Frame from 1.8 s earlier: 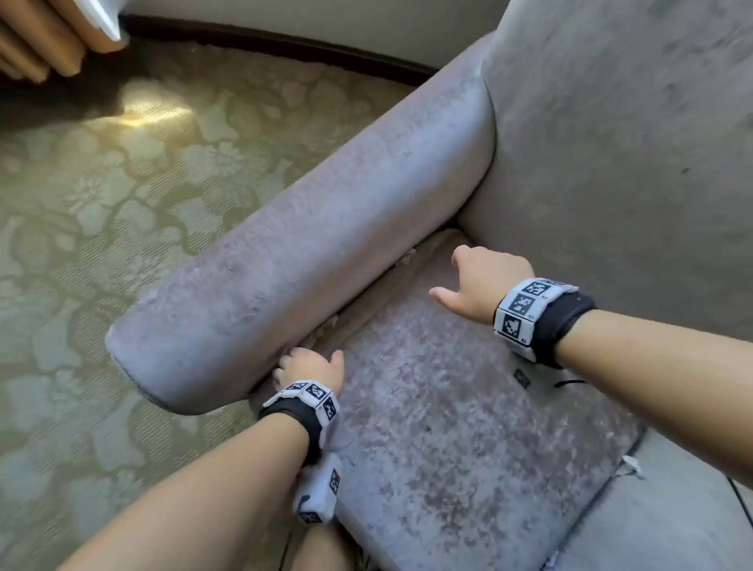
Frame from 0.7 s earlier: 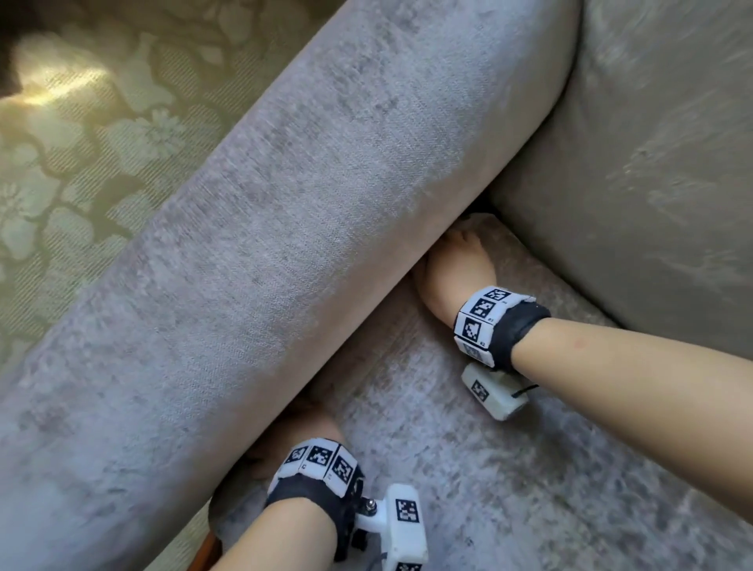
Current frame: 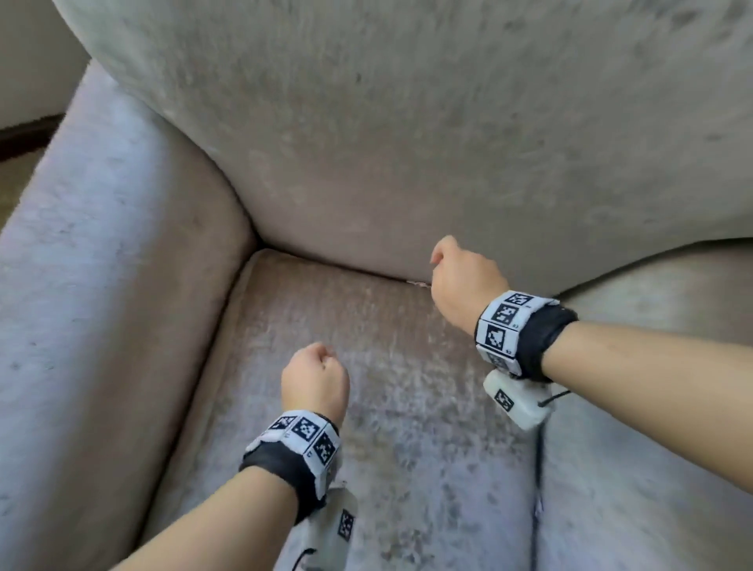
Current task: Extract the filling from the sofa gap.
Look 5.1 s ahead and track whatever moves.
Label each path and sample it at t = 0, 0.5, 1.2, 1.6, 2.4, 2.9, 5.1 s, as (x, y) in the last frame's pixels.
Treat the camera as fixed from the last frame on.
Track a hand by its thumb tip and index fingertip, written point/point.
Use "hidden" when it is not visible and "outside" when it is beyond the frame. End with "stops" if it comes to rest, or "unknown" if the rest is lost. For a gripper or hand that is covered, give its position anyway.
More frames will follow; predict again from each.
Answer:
left hand: (323, 362)/(332, 376) (426, 327)/(420, 345) (448, 284)/(433, 301) (425, 284)/(424, 279) (478, 309)/(479, 326) (560, 434)/(571, 458) unknown
right hand: (446, 264)/(441, 264) (576, 376)/(563, 377) (545, 371)/(548, 334) (549, 364)/(541, 374) (582, 434)/(586, 428) outside unknown

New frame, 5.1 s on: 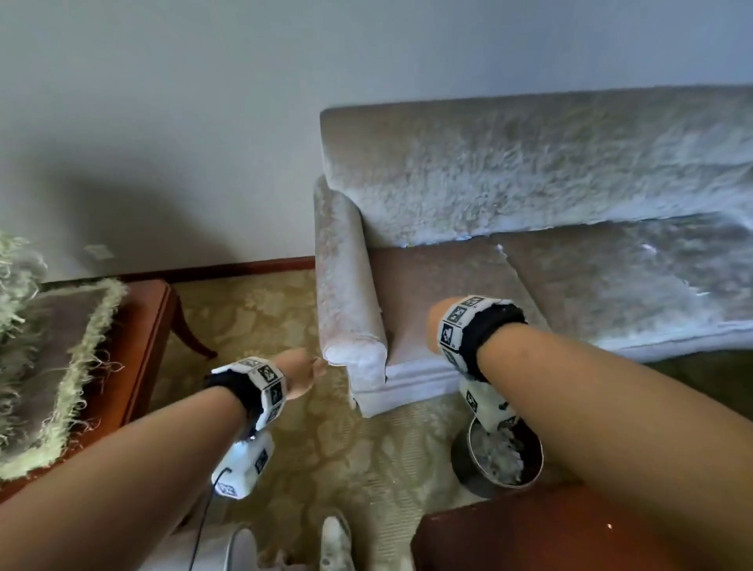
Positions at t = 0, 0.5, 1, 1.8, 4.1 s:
bunch of white tissue scraps: hidden hidden (392, 242) hidden (378, 340)
left hand: (320, 359)/(308, 379) (375, 238)/(373, 249) (398, 192)/(393, 207) (389, 247)/(389, 260) (397, 319)/(396, 330)

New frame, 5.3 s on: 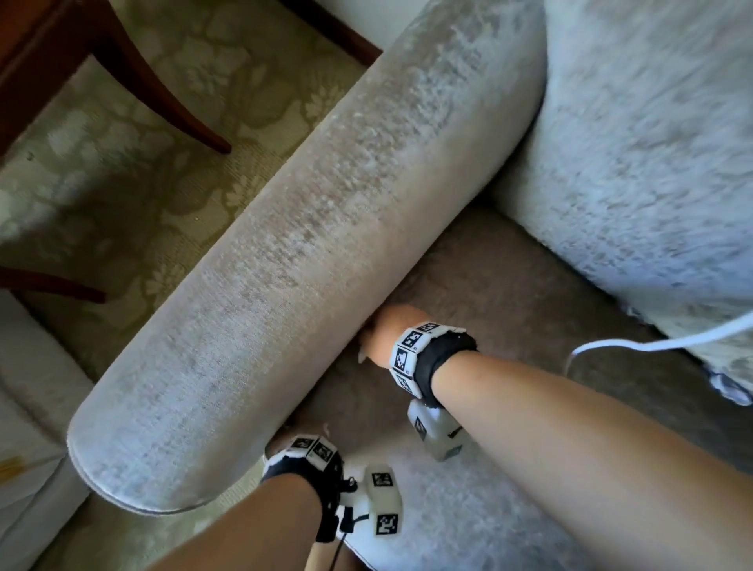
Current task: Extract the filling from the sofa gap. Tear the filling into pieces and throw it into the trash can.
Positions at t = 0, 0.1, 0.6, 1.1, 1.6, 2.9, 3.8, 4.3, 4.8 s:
crumpled white tissue piece: (364, 351) (393, 351) outside hidden hidden outside outside outside outside
bunch of white tissue scraps: hidden hidden (578, 405) hidden hidden outside outside outside outside
left hand: (329, 426)/(305, 417) (323, 419)/(305, 409) (616, 342)/(594, 402) unknown
right hand: (362, 352)/(368, 344) (387, 324)/(404, 336) outside unknown

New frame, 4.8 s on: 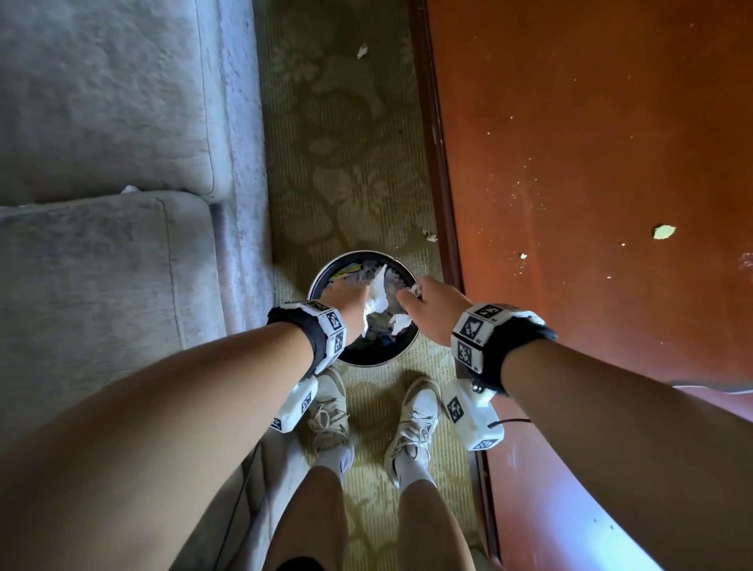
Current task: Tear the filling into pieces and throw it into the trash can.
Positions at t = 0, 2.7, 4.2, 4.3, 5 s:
crumpled white tissue piece: (400, 323) (377, 316) (351, 339) (358, 339) hidden
left hand: (354, 313)/(355, 291) (357, 339)/(354, 321) (360, 289)/(345, 302) (358, 279)/(342, 291) (332, 268)/(328, 272)
right hand: (400, 288)/(417, 304) (369, 292)/(386, 299) (338, 305)/(361, 301) (348, 305)/(369, 295) (392, 302)/(376, 290)

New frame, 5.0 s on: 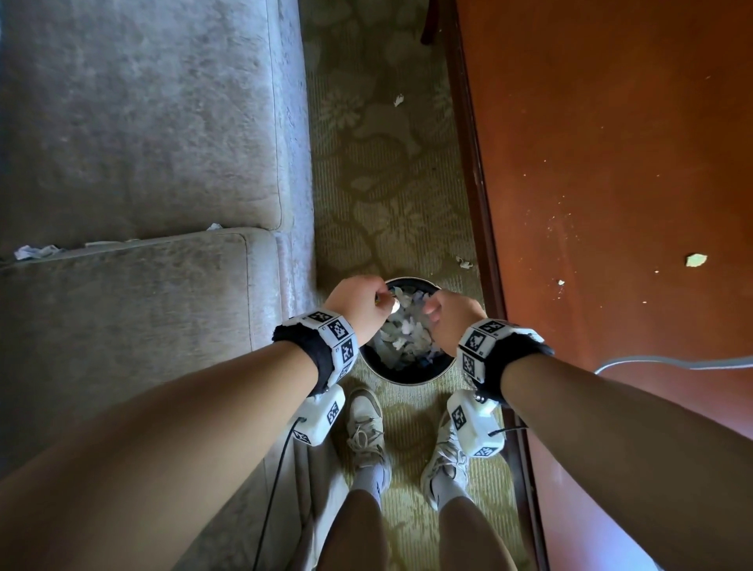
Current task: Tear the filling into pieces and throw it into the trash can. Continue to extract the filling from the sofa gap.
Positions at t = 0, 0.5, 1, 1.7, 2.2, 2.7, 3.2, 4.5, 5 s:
small silver coin: (394, 305) hidden hidden hidden outside outside outside hidden hidden
small silver coin: hidden hidden hidden (542, 10) outside outside outside hidden hidden
left hand: (390, 292)/(385, 296) (412, 279)/(412, 292) (403, 282)/(420, 301) outside/(499, 5) outside outside outside outside unknown
right hand: (441, 323)/(426, 313) (421, 287)/(421, 292) (430, 259)/(442, 268) (547, 6)/(541, 22) outside outside outside outside unknown

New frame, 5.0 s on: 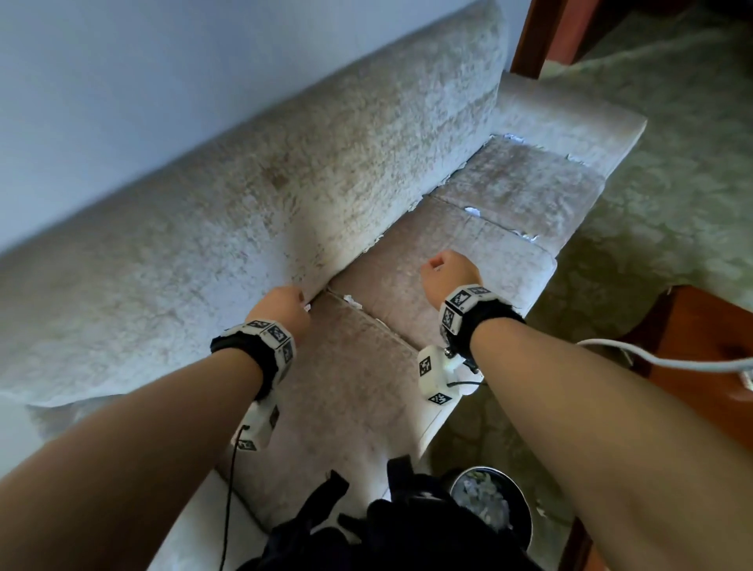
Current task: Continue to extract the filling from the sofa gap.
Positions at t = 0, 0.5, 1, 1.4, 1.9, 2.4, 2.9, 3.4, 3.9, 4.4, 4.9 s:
left hand: (296, 306)/(299, 301) (261, 285)/(264, 276) (276, 299)/(266, 304) (270, 332)/(266, 339) (276, 331)/(275, 345) (273, 339)/(273, 347) (308, 335)/(309, 335) (375, 322)/(378, 330) (386, 325)/(373, 323) (373, 319)/(372, 319) (373, 316)/(372, 313)
right hand: (429, 260)/(428, 267) (365, 222)/(366, 228) (332, 227)/(340, 225) (311, 300)/(305, 294) (296, 318)/(307, 314) (313, 301)/(313, 302) (360, 262)/(355, 264) (368, 284)/(359, 277) (365, 308)/(346, 295) (349, 301)/(332, 297) (359, 294)/(364, 295)

